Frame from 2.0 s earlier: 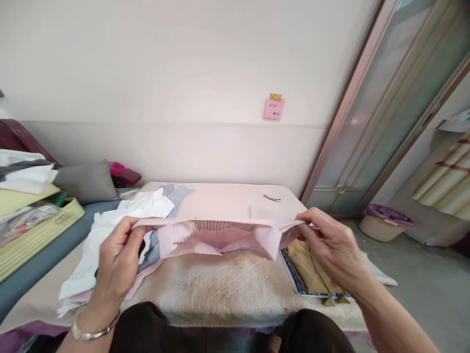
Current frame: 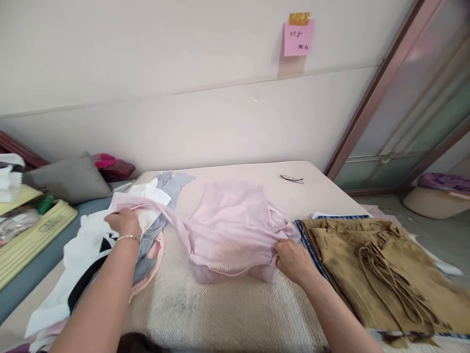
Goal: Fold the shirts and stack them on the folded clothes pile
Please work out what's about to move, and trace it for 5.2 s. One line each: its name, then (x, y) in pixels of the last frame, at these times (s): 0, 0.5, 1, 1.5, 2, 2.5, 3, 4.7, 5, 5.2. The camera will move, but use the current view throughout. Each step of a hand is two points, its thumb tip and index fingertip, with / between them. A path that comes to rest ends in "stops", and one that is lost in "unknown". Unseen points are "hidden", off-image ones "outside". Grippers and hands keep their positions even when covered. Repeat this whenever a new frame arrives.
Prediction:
light pink ribbed long-sleeve shirt: (234, 229) (233, 231) (229, 233) (226, 233) (224, 231) (228, 224) (226, 224) (235, 237) (238, 233) (235, 232)
right hand: (283, 253)/(278, 254) (285, 242)/(283, 245) (269, 207)/(268, 206) (333, 210)/(341, 211) (275, 259)/(260, 254) (266, 261)/(263, 262) (277, 260)/(270, 258) (294, 266)/(292, 269) (268, 196)/(273, 201) (258, 185)/(265, 188)

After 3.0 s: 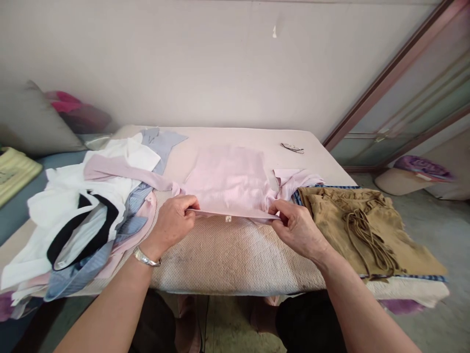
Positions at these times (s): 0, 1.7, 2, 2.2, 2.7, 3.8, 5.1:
light pink ribbed long-sleeve shirt: (228, 184) (230, 201) (231, 198) (229, 196) (229, 196) (230, 196) (224, 195)
right hand: (279, 220)/(273, 219) (286, 226)/(283, 229) (269, 161)/(273, 167) (258, 150)/(264, 154) (257, 147)/(263, 148) (236, 175)/(239, 163) (250, 205)/(252, 194)

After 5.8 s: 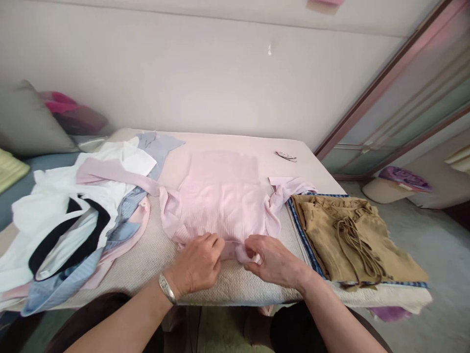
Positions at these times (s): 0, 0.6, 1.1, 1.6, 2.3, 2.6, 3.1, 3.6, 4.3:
left hand: (214, 255)/(220, 253) (214, 257)/(220, 260) (216, 230)/(219, 231) (238, 252)/(242, 245) (236, 236)/(243, 233) (234, 238)/(241, 240) (234, 252)/(243, 246) (240, 275)/(249, 265) (209, 252)/(216, 253)
right hand: (250, 258)/(253, 259) (265, 245)/(264, 241) (248, 249)/(249, 247) (248, 223)/(252, 227) (245, 215)/(248, 218) (246, 208)/(249, 210) (242, 227)/(251, 232) (267, 241)/(266, 242) (256, 258)/(246, 254)

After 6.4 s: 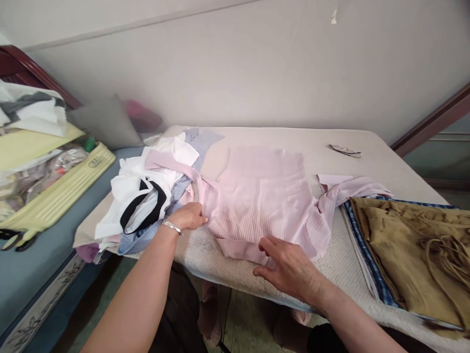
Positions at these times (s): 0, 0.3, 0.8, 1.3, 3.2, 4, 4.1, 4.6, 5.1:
light pink ribbed long-sleeve shirt: (264, 203) (264, 203) (264, 202) (264, 205) (241, 191) (240, 202) (242, 200) (244, 205) (245, 201)
left hand: (205, 220)/(201, 219) (209, 216)/(208, 216) (205, 209)/(206, 212) (204, 218)/(203, 216) unknown
right hand: (259, 266)/(265, 255) (263, 256)/(262, 259) (261, 256)/(257, 256) (236, 260)/(227, 249) (158, 161)/(160, 158) (194, 148)/(196, 144) (200, 155)/(203, 150) (212, 154)/(214, 154) (208, 168)/(208, 167)

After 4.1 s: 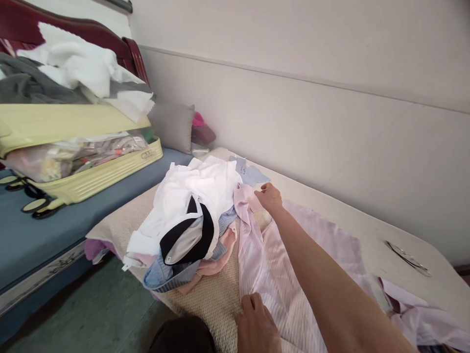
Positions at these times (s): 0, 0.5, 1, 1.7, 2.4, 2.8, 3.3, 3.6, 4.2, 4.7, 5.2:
light pink ribbed long-sleeve shirt: (305, 277) (305, 286) (303, 277) (303, 273) (327, 304) (332, 309) (318, 287) (313, 284) (315, 286) (318, 296) (329, 300)
left hand: (258, 312)/(258, 309) (256, 308)/(260, 310) (260, 304)/(262, 307) (259, 305)/(262, 308) (247, 295)/(251, 292) (248, 297)/(250, 294) (250, 299)/(254, 300) (249, 302)/(255, 301) (258, 307)/(266, 308) (257, 313)/(269, 315) (267, 307)/(267, 301)
right hand: (257, 193)/(260, 189) (270, 198)/(268, 197) (256, 208)/(254, 206) (263, 203)/(261, 203) outside unknown

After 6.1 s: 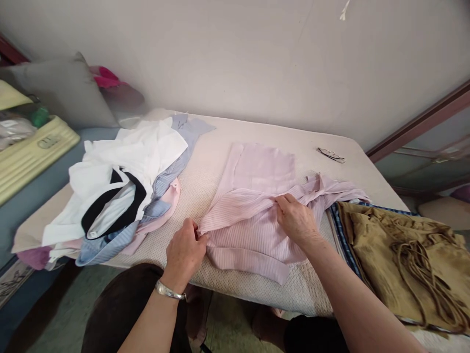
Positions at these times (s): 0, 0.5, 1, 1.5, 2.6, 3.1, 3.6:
left hand: (203, 233)/(197, 232) (197, 236)/(194, 235) (195, 233)/(204, 230) (203, 235)/(211, 234) (206, 244)/(214, 237) (202, 242)/(212, 237) (216, 230)/(220, 230)
right hand: (279, 205)/(275, 202) (282, 206)/(281, 207) (282, 204)/(282, 206) (284, 207)/(280, 206) (238, 149)/(241, 148) (224, 155)/(229, 151) (319, 188)/(321, 193)

